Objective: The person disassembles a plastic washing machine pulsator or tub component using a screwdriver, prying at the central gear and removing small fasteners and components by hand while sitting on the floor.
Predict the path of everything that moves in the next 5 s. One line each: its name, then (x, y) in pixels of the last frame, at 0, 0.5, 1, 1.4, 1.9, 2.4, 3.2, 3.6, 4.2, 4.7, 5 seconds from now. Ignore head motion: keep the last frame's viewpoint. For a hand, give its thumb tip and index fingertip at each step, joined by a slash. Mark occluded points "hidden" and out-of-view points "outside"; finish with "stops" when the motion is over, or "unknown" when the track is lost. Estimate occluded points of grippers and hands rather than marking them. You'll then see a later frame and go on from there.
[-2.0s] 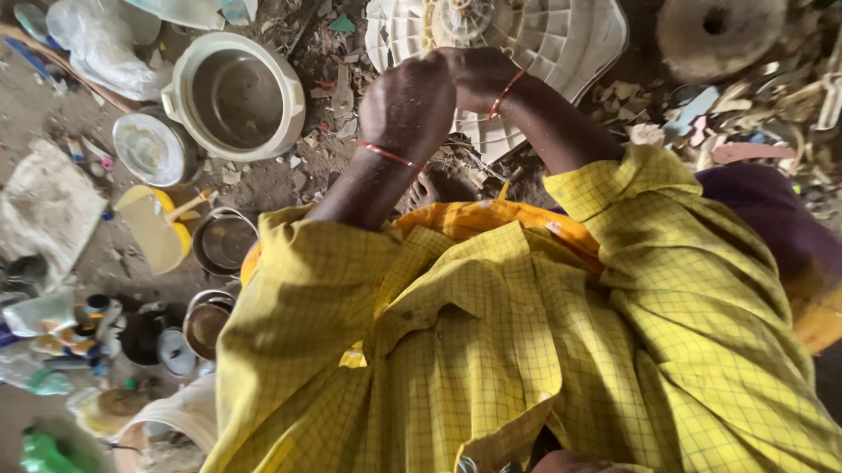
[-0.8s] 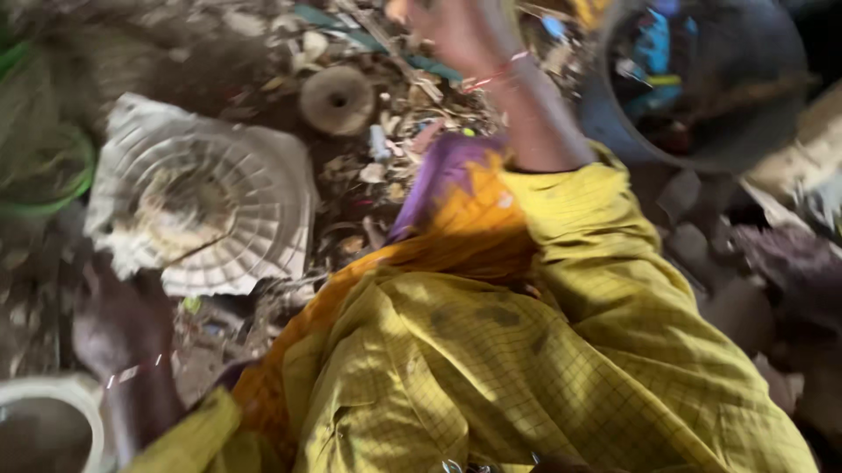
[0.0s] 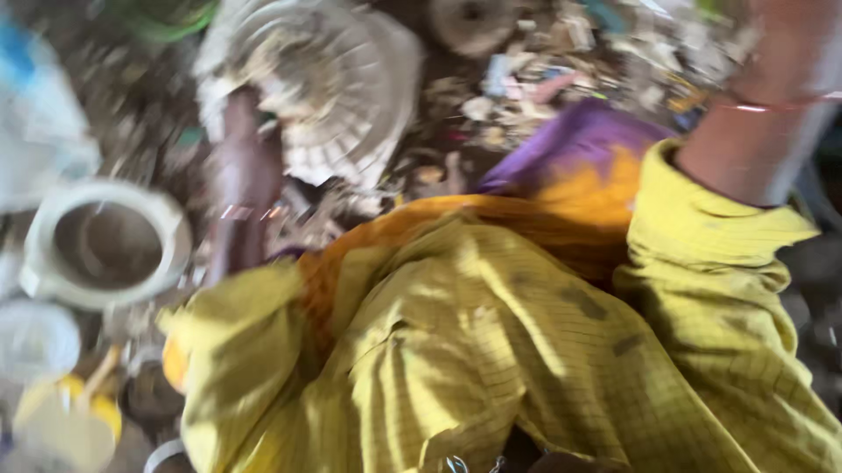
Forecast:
green-handled screwdriver: (267, 121) (298, 117) (302, 96) (312, 95) (335, 102) (327, 91) (314, 72) (323, 115) (322, 80) (313, 87) (317, 78)
left hand: (272, 129)/(252, 92) (291, 121)/(258, 89) (301, 102)/(251, 64) (308, 107)/(259, 63) (317, 112)/(295, 78) (305, 51)/(320, 71) (320, 103)/(307, 76) (279, 108)/(270, 97) (307, 78)/(292, 66) (299, 98)/(294, 69) (312, 90)/(268, 50)

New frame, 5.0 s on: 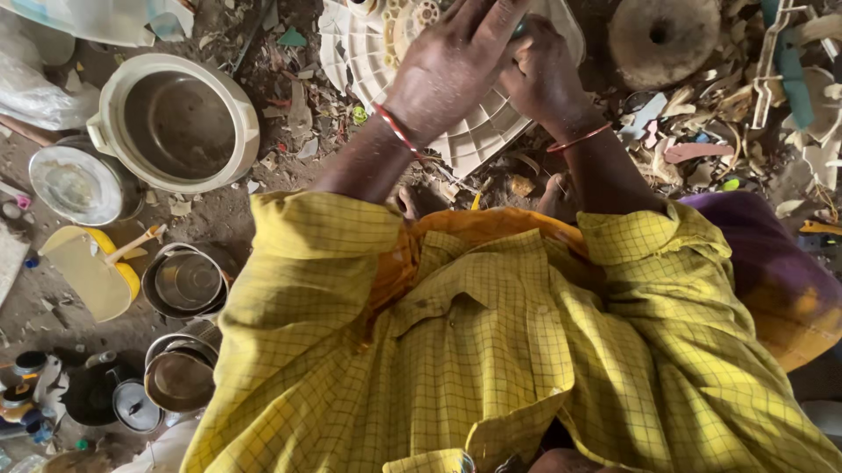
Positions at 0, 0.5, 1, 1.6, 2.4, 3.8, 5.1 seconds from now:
green-handled screwdriver: (518, 30) hidden hidden (509, 19) (519, 22) (506, 19) (498, 38)
left hand: (521, 42)/outside (496, 48)/(524, 27) (514, 30)/outside (511, 41)/(525, 8) (537, 28)/outside (505, 27)/outside (488, 11)/outside
right hand: (494, 55)/(500, 56) (488, 72)/(478, 53) (500, 64)/(490, 48) (495, 62)/(492, 59) (484, 60)/(483, 34) (483, 57)/(481, 49) (484, 60)/(488, 34)

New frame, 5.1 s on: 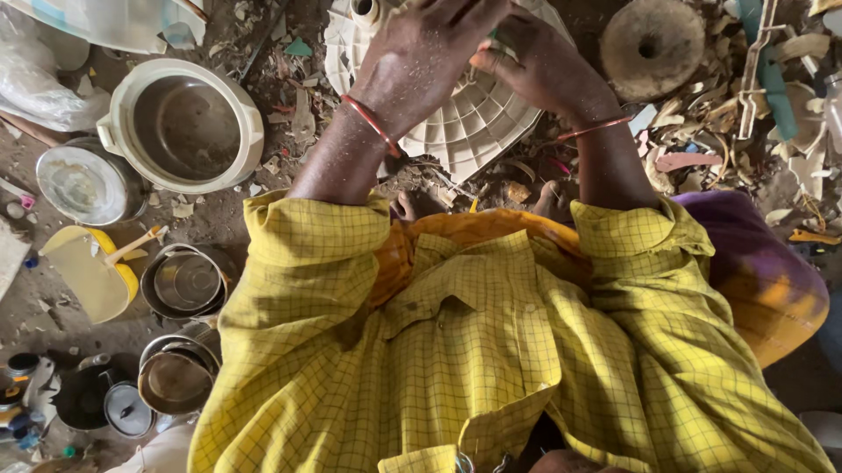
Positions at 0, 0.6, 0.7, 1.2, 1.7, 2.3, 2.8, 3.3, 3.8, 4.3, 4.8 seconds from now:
green-handled screwdriver: (492, 42) (497, 16) (501, 17) (492, 28) hidden hidden hidden (486, 31) (482, 32) (479, 34) (465, 25)
left hand: (482, 16)/outside (502, 20)/outside (519, 20)/outside (520, 33)/(478, 18) (505, 17)/(475, 5) (503, 34)/(474, 1) (477, 18)/outside (490, 25)/outside (495, 39)/(484, 2) (501, 25)/outside (488, 19)/outside
right hand: (479, 64)/(483, 39) (481, 55)/(476, 37) (482, 58)/(479, 37) (471, 68)/(464, 43) (472, 67)/(470, 54) (474, 67)/(468, 34) (472, 58)/(471, 37) (471, 60)/(470, 36) (468, 69)/(468, 54) (461, 68)/(467, 61) (464, 72)/(459, 46)

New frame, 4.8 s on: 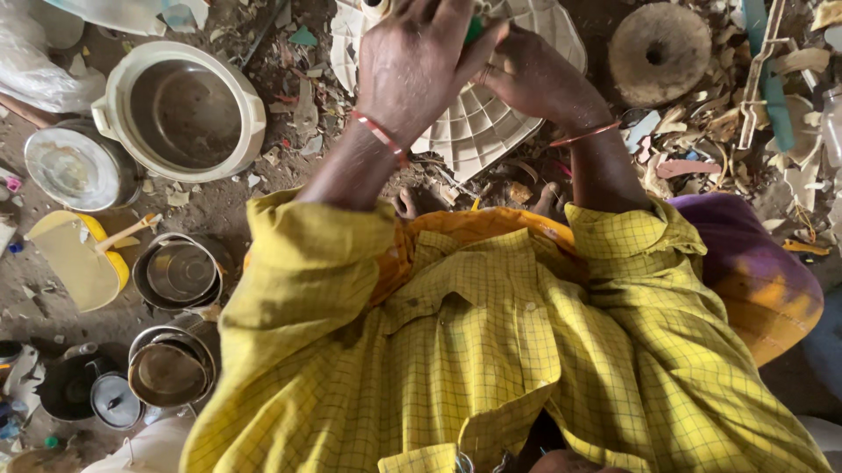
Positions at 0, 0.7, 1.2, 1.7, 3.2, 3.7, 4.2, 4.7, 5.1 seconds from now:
green-handled screwdriver: (474, 29) (442, 42) (440, 44) (432, 44) (376, 58) (392, 58) (430, 26) (455, 44) (464, 48)
left hand: (498, 26)/(468, 4) (450, 50)/(435, 21) (450, 57)/(435, 23) (442, 53)/(426, 14) (390, 56)/(376, 28) (377, 52)/(366, 33) (436, 26)/outside (456, 43)/outside (466, 49)/outside
right hand: (470, 76)/(466, 49) (493, 67)/(509, 60) (505, 65)/(508, 64) (548, 22)/(545, 28) unknown

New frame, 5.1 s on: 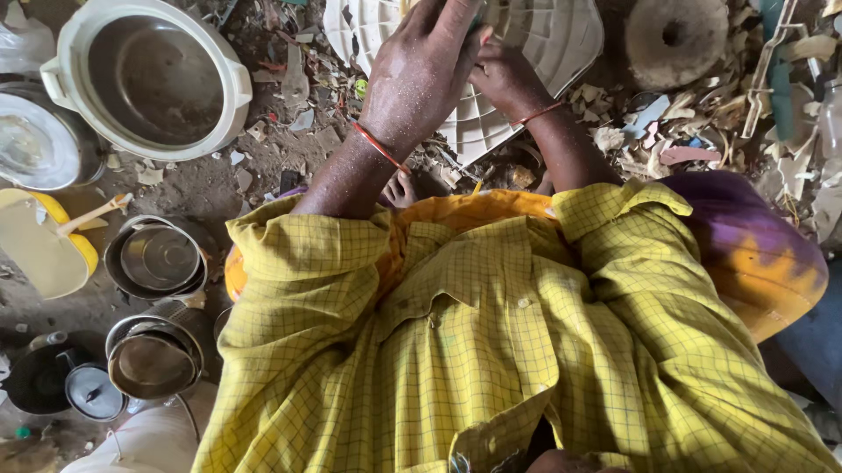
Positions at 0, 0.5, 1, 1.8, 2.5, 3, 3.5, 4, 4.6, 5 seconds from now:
green-handled screwdriver: (474, 29) (471, 32) (462, 73) (447, 82) (439, 93) (482, 107) (487, 115) (461, 137) (437, 173) (447, 196)
left hand: (481, 38)/outside (472, 43)/outside (442, 70)/(441, 54) (439, 73)/(435, 70) (448, 121)/(437, 109) (448, 136)/(436, 136) (468, 150)/(449, 154) (450, 168)/(430, 166) (425, 194)/(406, 223) (432, 216)/(440, 252)
right hand: (460, 73)/(464, 66) (462, 76)/(465, 71) (455, 83)/(450, 71) (450, 99)/(443, 80) (442, 95)/(452, 81) (474, 7)/outside (467, 72)/(459, 22) (467, 91)/(460, 40) (469, 95)/(465, 43) (473, 90)/(470, 43)

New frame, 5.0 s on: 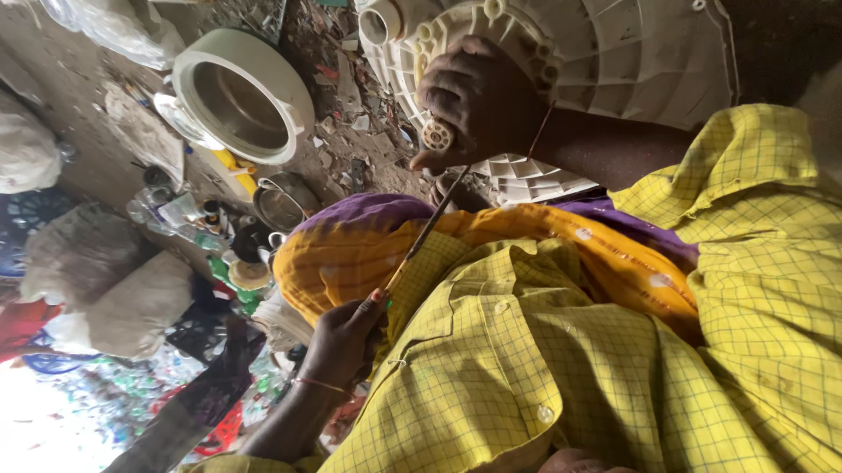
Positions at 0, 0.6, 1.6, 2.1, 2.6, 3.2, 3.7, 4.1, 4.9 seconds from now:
green-handled screwdriver: (403, 265) (403, 255) (403, 265) (402, 262) (400, 262) (407, 259) (349, 250) (324, 273) hidden
left hand: (375, 295)/(381, 328) (369, 324)/(371, 287) (377, 323)/(375, 296) (372, 308)/(369, 288) (372, 298)/(372, 288) (364, 298)/(368, 290) (323, 269)/(315, 245) (353, 304)/(318, 282) (425, 187)/(452, 172)
right hand: (419, 169)/(429, 97) (423, 158)/(434, 85) (425, 178)/(439, 105) (428, 175)/(442, 101) (426, 185)/(440, 105) (435, 178)/(441, 102) (440, 176)/(436, 94) (436, 191)/(438, 116) (439, 107)/(439, 66)

